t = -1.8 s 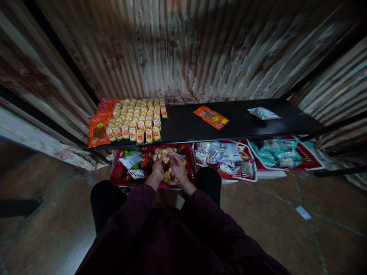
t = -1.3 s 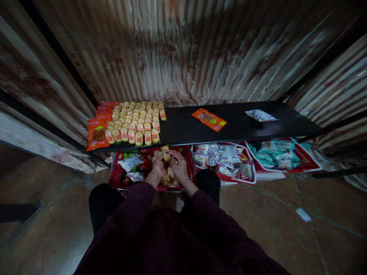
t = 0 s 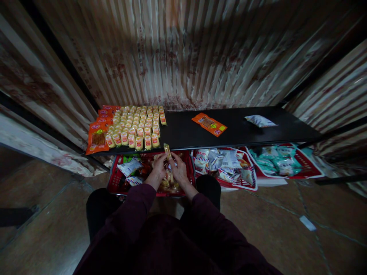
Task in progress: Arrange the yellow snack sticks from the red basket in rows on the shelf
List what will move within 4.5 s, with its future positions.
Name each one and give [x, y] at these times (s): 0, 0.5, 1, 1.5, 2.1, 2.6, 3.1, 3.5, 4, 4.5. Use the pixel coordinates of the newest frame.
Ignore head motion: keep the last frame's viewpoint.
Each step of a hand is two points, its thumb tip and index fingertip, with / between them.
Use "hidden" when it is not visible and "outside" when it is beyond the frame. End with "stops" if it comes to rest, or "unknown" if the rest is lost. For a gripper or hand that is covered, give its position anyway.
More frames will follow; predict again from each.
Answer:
yellow snack stick with red label: [167, 151] [169, 149] [168, 147] [169, 144] [169, 141] [169, 135] [168, 128] [167, 125] stops
left hand: [168, 153]/[166, 155] [168, 152]/[166, 153] [169, 153]/[165, 150] [169, 151]/[167, 147] [168, 147]/[166, 143] [167, 143]/[168, 138] [168, 135]/[168, 129] [167, 130]/[167, 127] [167, 127]/[167, 125] [168, 125]/[169, 125]
right hand: [170, 158]/[169, 154] [170, 156]/[170, 151] [172, 153]/[171, 148] [174, 149]/[173, 144] [174, 144]/[172, 141] [173, 138]/[172, 136] [171, 132]/[169, 129] [169, 129]/[169, 125] stops

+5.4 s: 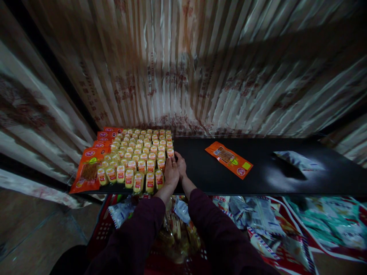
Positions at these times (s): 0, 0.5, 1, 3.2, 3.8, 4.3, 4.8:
yellow snack stick with red label: hidden hidden hidden [178, 225] [174, 222] [175, 218] [176, 212]
left hand: [174, 162]/[174, 158] [174, 165]/[173, 159] [177, 182]/[181, 180] [180, 233]/[179, 231] [176, 232]/[172, 221] [174, 230]/[173, 216] [176, 225]/[174, 207]
right hand: [172, 157]/[173, 152] [173, 158]/[174, 154] [181, 178]/[178, 173] [186, 225]/[184, 218] unknown

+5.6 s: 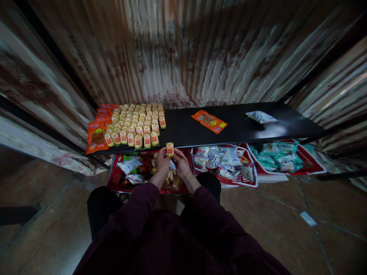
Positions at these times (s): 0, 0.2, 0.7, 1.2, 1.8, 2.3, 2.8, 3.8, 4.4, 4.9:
yellow snack stick with red label: [170, 150] [169, 149] [169, 148] [167, 147] [166, 147] [166, 146] [166, 145] [168, 145] [167, 143] [167, 139]
left hand: [169, 157]/[167, 149] [168, 156]/[167, 149] [168, 154]/[167, 149] [170, 151]/[168, 150] [168, 150]/[168, 150] [166, 149]/[166, 150] [167, 149]/[167, 148] [169, 151]/[165, 148] [168, 150]/[166, 145] [167, 148]/[165, 141]
right hand: [173, 156]/[174, 150] [172, 156]/[173, 149] [172, 154]/[174, 147] [172, 154]/[171, 149] [173, 153]/[171, 148] [173, 153]/[169, 147] [171, 153]/[167, 147] [171, 149]/[169, 147] [169, 147]/[168, 144] [170, 143]/[169, 140]

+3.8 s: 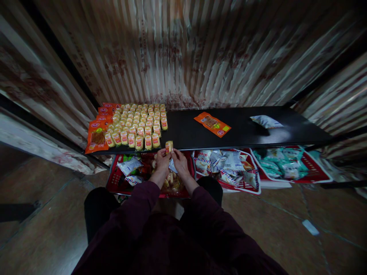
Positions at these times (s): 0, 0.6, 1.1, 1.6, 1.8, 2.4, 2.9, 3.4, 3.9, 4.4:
yellow snack stick with red label: [169, 147] [169, 146] [169, 141] [170, 136] [170, 134] [168, 130] stops
left hand: [170, 154]/[166, 150] [170, 153]/[168, 147] [168, 150]/[167, 143] [168, 144]/[168, 138] [169, 142]/[169, 136] [170, 136]/[170, 132] [170, 133]/[170, 131] [171, 132]/[171, 129] [170, 134]/[168, 130] [170, 135]/[169, 131]
right hand: [172, 152]/[171, 149] [171, 149]/[169, 146] [172, 145]/[171, 142] [172, 141]/[172, 137] [172, 138]/[172, 135] [171, 135]/[170, 132] [170, 134]/[168, 130] stops

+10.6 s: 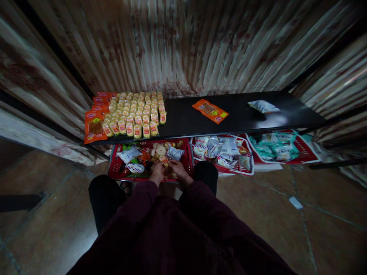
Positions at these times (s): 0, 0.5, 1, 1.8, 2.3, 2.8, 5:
yellow snack stick with red label: [165, 162] [167, 158] [166, 153] [167, 147] [168, 144] [169, 142] [167, 136]
left hand: [165, 162]/[163, 159] [167, 156]/[165, 151] [166, 154]/[162, 151] [166, 149]/[164, 147] unknown
right hand: [168, 163]/[167, 163] [170, 160]/[170, 157] [170, 157]/[170, 154] [171, 152]/[171, 149] [172, 148]/[172, 145] [174, 147]/[174, 142] [173, 143]/[169, 139]

